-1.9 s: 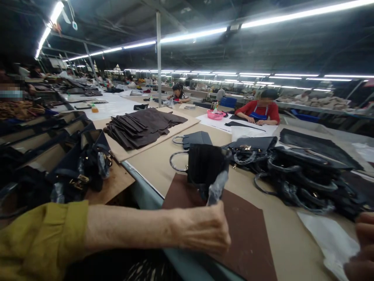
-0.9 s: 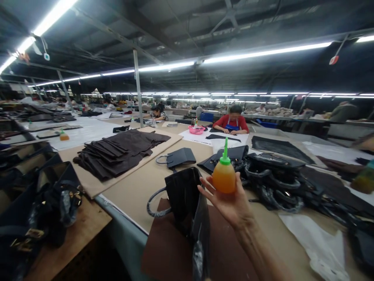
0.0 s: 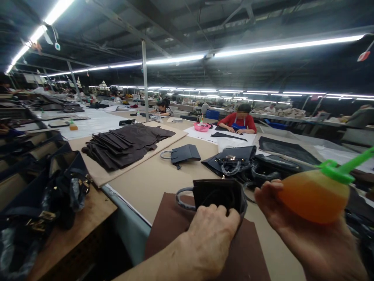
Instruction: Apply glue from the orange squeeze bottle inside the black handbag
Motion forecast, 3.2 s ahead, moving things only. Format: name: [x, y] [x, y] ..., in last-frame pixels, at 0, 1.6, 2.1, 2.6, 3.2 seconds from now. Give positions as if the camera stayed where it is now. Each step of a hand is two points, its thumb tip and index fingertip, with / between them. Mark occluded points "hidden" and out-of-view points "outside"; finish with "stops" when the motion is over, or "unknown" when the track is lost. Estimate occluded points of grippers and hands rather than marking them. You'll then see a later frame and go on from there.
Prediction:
black handbag: [217, 201] [217, 213] [217, 213] [237, 234] [236, 237]
orange squeeze bottle with green nozzle: [316, 195] hidden hidden [302, 213] [308, 222]

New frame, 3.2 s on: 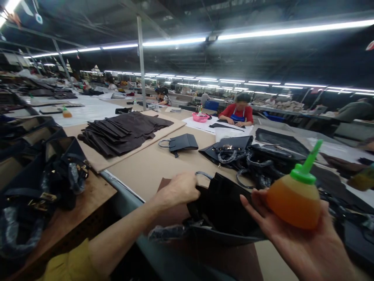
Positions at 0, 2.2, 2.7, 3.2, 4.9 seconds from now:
black handbag: [228, 215] [191, 214] [167, 229] [166, 232] [164, 233]
orange squeeze bottle with green nozzle: [295, 200] [275, 207] [263, 205] hidden [244, 208]
left hand: [194, 195]/[192, 197] [200, 172]/[201, 174] [185, 189]/[186, 188] [184, 190]/[185, 190] [182, 193]/[184, 194]
right hand: [309, 200]/[277, 185] [284, 205]/[258, 199] [258, 214]/[268, 193] unknown

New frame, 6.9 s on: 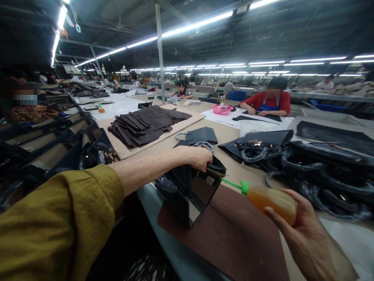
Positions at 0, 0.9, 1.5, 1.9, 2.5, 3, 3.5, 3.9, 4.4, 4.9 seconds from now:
black handbag: [190, 189] [190, 188] [190, 187] [190, 187] [178, 192] [172, 202] [168, 207] [169, 204] [179, 199] [176, 203]
orange squeeze bottle with green nozzle: [271, 203] [261, 210] [252, 216] [245, 220] [240, 226] [238, 230] [234, 236] [237, 234] [244, 221] [238, 215]
left hand: [203, 171]/[205, 169] [203, 173]/[204, 171] [202, 173]/[204, 171] [201, 174]/[202, 173] [193, 184]/[195, 183] [189, 191]/[190, 189] [184, 193]/[188, 192] [183, 189]/[187, 184] [190, 190]/[195, 184] [187, 196]/[194, 188]
right hand: [267, 205]/[279, 191] [257, 214]/[269, 197] [249, 220]/[259, 203] [240, 224]/[250, 208] [234, 228]/[244, 214] [235, 231]/[244, 216] [231, 236]/[240, 222] [234, 230]/[241, 219] [244, 218]/[251, 211] [236, 215]/[245, 205]

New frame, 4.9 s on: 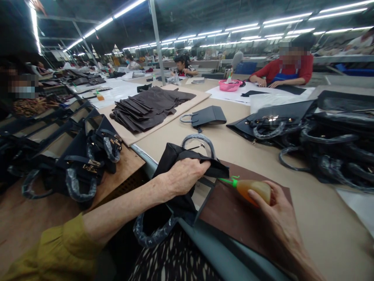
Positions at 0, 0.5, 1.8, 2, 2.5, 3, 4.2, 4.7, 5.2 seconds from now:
orange squeeze bottle with green nozzle: [252, 192] [254, 199] [253, 205] [255, 205] [254, 207] [252, 216] [249, 232] [251, 240] [250, 236]
right hand: [251, 192]/[260, 182] [253, 194]/[260, 188] [251, 201]/[259, 193] [255, 199]/[261, 194] [251, 201]/[257, 195] [251, 209]/[255, 202] [249, 224]/[249, 214] [252, 228]/[251, 221] [253, 227]/[247, 221]

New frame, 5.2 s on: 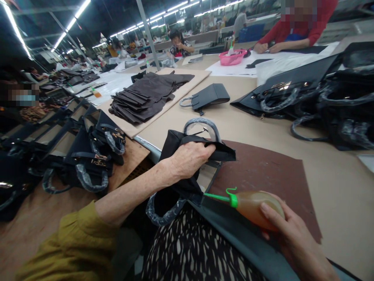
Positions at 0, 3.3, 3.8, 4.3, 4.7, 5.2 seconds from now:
black handbag: [190, 167] hidden [218, 169] [211, 162] [248, 163] [259, 167]
orange squeeze bottle with green nozzle: [259, 209] outside [324, 86] [320, 84] [368, 81] [354, 90]
right hand: [262, 200]/[255, 195] outside/[346, 92] outside/[305, 79] [373, 68]/[301, 82] outside/[339, 73] outside/[333, 77]

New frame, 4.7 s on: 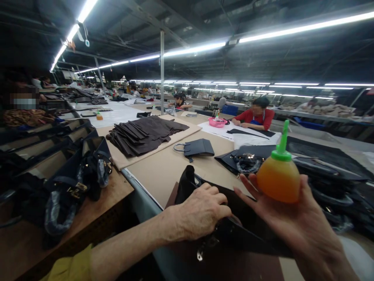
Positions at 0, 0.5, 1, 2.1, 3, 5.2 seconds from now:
black handbag: [225, 220] [232, 225] [235, 229] [236, 222] [233, 215] [158, 257]
left hand: [220, 219]/[223, 219] [201, 196]/[213, 190] [220, 211]/[220, 203] [226, 190]/[209, 175] [218, 176]/[220, 171] [202, 213]/[196, 205]
right hand: [295, 176]/[267, 169] [294, 178]/[265, 169] [292, 177]/[263, 170] [293, 170]/[267, 165] [299, 173]/[274, 166] unknown

